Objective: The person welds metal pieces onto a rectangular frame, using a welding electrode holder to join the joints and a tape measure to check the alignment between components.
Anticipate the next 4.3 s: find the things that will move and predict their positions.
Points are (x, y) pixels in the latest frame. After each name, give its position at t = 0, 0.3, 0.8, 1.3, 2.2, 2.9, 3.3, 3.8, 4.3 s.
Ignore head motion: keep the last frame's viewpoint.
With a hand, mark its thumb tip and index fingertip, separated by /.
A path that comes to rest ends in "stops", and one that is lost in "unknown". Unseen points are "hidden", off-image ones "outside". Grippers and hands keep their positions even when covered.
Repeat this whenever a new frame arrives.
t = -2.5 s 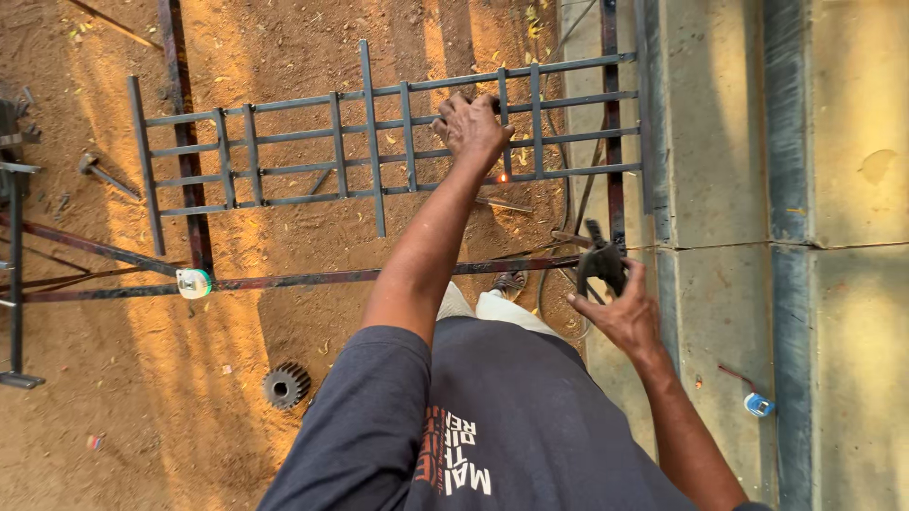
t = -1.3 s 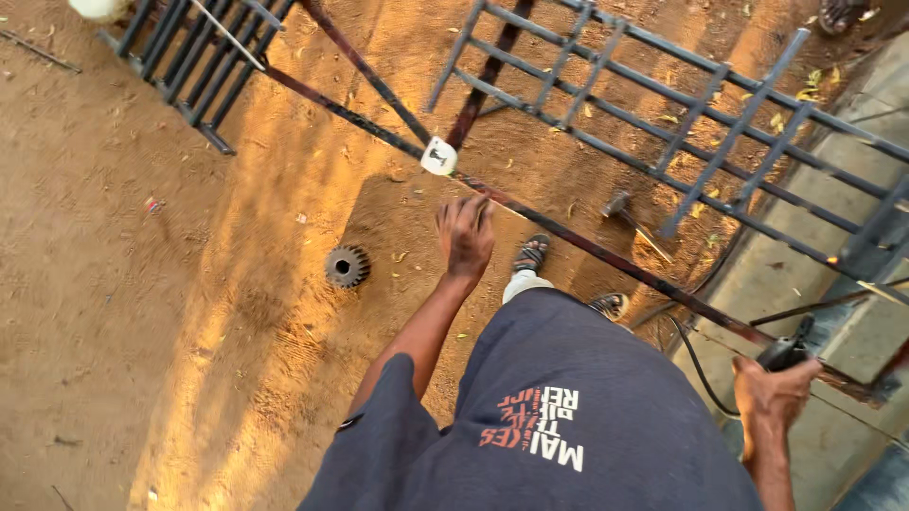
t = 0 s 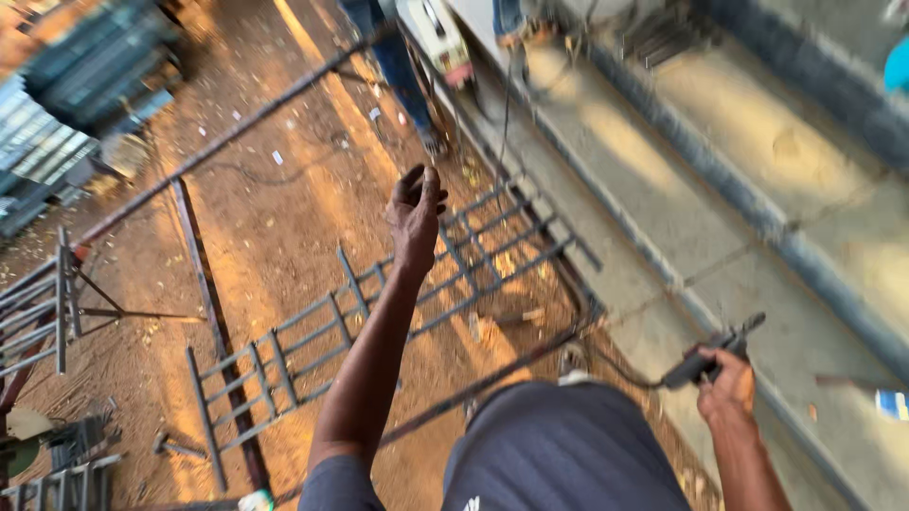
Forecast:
black welding electrode holder: (710, 358) (727, 315) (726, 305) (702, 300) (620, 369) (618, 347) (619, 351) (608, 353) (615, 381)
long welding electrode rod: hidden hidden (347, 71) (552, 225) (477, 322) (473, 317) (475, 322) (465, 296) (494, 296)
left hand: (430, 174)/(422, 168) (422, 117)/(426, 126) (382, 81)/(391, 89) (515, 253)/(517, 241) (490, 328)/(487, 318) (491, 319)/(485, 315) (498, 325)/(488, 325) (457, 288)/(450, 292) (485, 284)/(478, 288)
right hand: (705, 347)/(710, 337) (721, 311)/(723, 295) (721, 304)/(723, 279) (716, 334)/(706, 291) (609, 390)/(605, 357) (612, 375)/(614, 342) (616, 377)/(621, 341) (588, 374)/(611, 326) (583, 403)/(606, 370)

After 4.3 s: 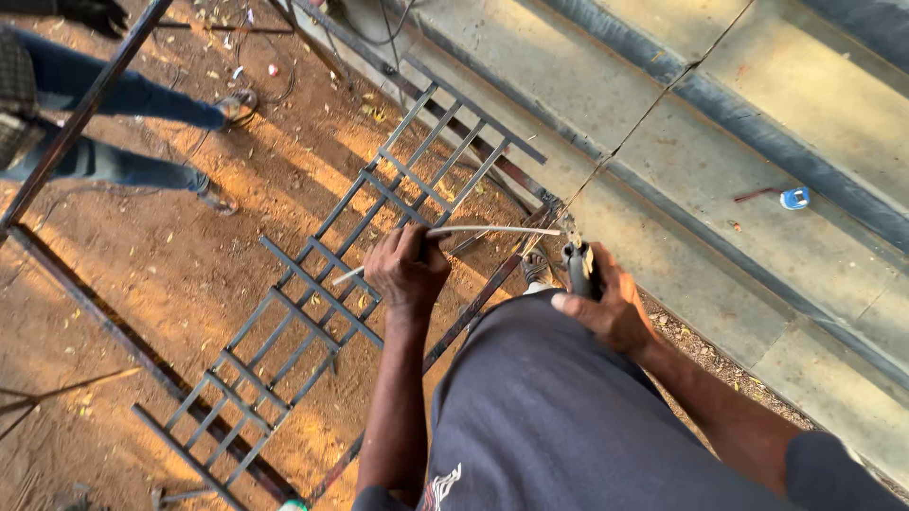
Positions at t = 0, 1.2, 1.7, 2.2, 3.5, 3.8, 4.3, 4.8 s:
black welding electrode holder: (581, 270) hidden (556, 218) (566, 208) stops
white and green tape measure: (293, 507) (293, 507) (291, 508) (386, 260) (521, 12) (520, 8) stops
long welding electrode rod: (443, 231) hidden (690, 133) stops
short square metal crossbar: (416, 182) (416, 182) (416, 182) (416, 182) (425, 174) (425, 174) (438, 187) (437, 185)
left hand: (432, 223)/(427, 229) (299, 462)/(256, 506) (294, 484)/outside (385, 256)/(388, 255) (439, 173)/(405, 165) (435, 175)/(401, 159) (440, 184)/(413, 174) (438, 179)/(409, 168)
right hand: (562, 301)/(573, 264) (565, 223)/(593, 209) (487, 247)/(499, 203) (385, 278)/(359, 246) (517, 34)/(513, 28) (514, 31)/(509, 23) (516, 26)/(509, 21) (514, 23)/(506, 18)

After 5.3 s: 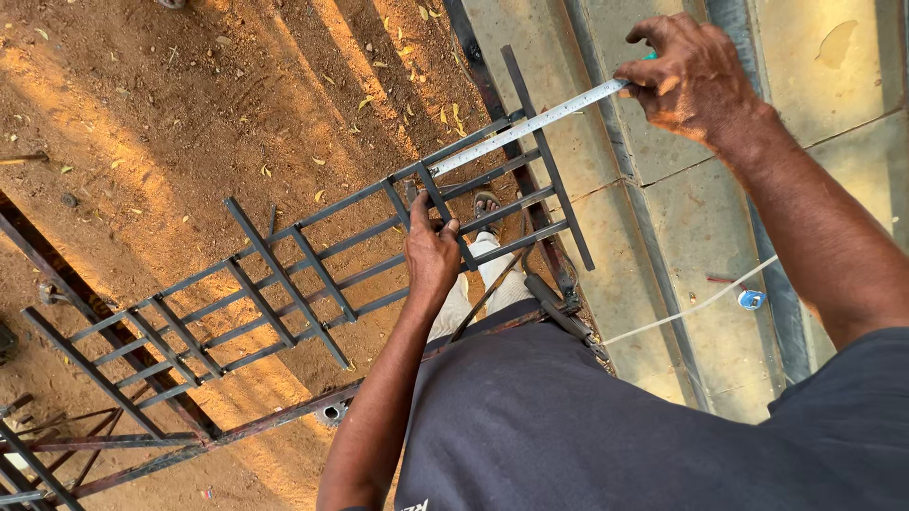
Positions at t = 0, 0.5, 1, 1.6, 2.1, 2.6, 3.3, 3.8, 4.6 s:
white and green tape measure: (648, 72) (672, 81) (676, 164) (670, 173) (673, 173) (690, 132) (647, 72) (670, 94) (672, 180)
right hand: (629, 92)/(626, 80) (660, 113)/(653, 101) (661, 181)/(648, 173) (655, 186)/(645, 180) (656, 184)/(647, 181) (664, 147)/(659, 141) (626, 95)/(625, 82) (658, 116)/(646, 105) (657, 197)/(647, 188)

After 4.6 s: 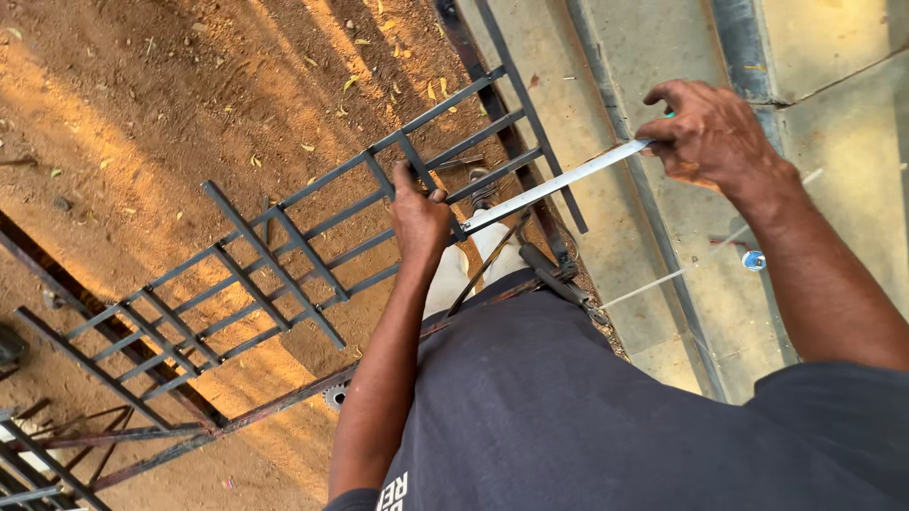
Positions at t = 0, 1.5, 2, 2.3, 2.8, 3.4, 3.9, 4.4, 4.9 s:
white and green tape measure: (666, 129) (648, 144) (475, 218) (476, 217) (493, 213) (397, 289) (208, 419) (210, 426) (212, 433)
long welding electrode rod: (717, 250) (717, 250) (717, 250) (717, 250) (717, 250) (717, 250) (717, 250) (717, 250) (692, 268)
short square metal crossbar: (430, 185) (434, 171) (436, 161) (440, 156) (446, 153) (437, 163) stops
left hand: (435, 199)/(409, 165) (442, 184)/(415, 153) (443, 175)/(414, 148) (443, 174)/(421, 152) (446, 165)/(425, 148) (428, 287)/(396, 252) (220, 407)/(185, 418) (195, 409)/(176, 415) (416, 240)/(399, 207)
right hand: (651, 149)/(641, 140) (642, 152)/(636, 135) (479, 242)/(472, 220) (474, 231)/(460, 217) (502, 227)/(483, 209) (404, 282)/(393, 279) (407, 354)/(400, 314) (521, 313)/(529, 302) (560, 261)/(575, 251)

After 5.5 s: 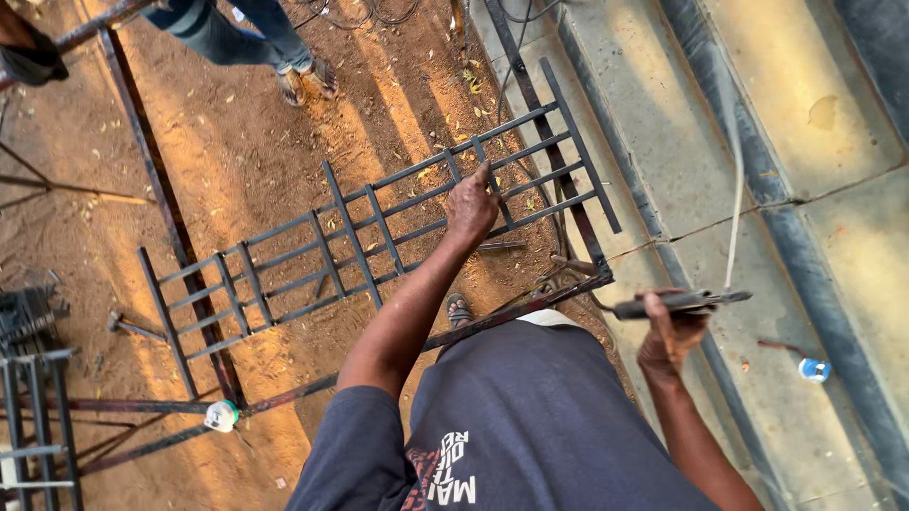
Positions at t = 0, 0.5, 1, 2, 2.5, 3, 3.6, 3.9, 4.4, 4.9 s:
black welding electrode holder: (676, 304) (659, 263) (653, 246) (617, 200) (644, 231) (626, 246) (623, 249) (617, 253) (619, 261) (620, 271)
long welding electrode rod: (739, 187) (601, 149) (600, 138) (580, 121) (566, 132) (548, 151) (547, 154) (549, 164) (548, 171) (557, 185)
left hand: (504, 190)/(493, 152) (508, 191)/(482, 151) (508, 192)/(489, 164) (506, 187)/(488, 162) (501, 191)/(484, 174) (502, 191)/(481, 170) (498, 189)/(485, 180) (499, 188)/(485, 186) (494, 195)/(485, 187) (491, 205)/(483, 197)
right hand: (649, 294)/(669, 291) (612, 283)/(672, 242) (604, 274)/(667, 215) (579, 228)/(631, 168) (603, 260)/(652, 204) (587, 277)/(630, 221) (585, 280)/(625, 223) (581, 284)/(625, 223) (583, 292)/(624, 235) (588, 299)/(623, 248)

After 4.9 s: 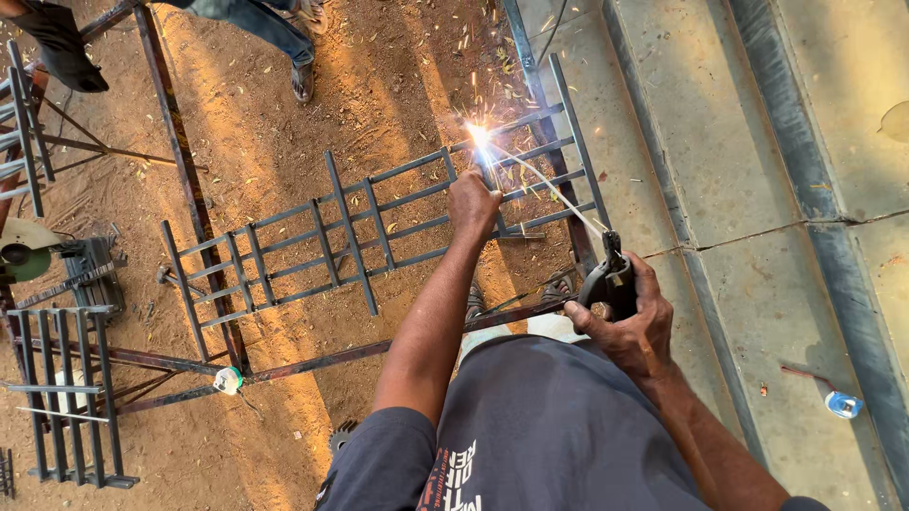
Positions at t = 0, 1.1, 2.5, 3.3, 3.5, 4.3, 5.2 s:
black welding electrode holder: (608, 281) (617, 334) (501, 484) (490, 471) stops
long welding electrode rod: (550, 182) (580, 239) (496, 353) (483, 358) stops
short square metal crossbar: (491, 185) (486, 223) (503, 235) stops
left hand: (495, 193)/(488, 184) (495, 226)/(489, 222) (499, 220)/(484, 169) (501, 221)/(482, 167) stops
right hand: (571, 307)/(619, 256) (575, 350)/(618, 313) (488, 490)/(511, 470) (477, 477)/(495, 454) stops

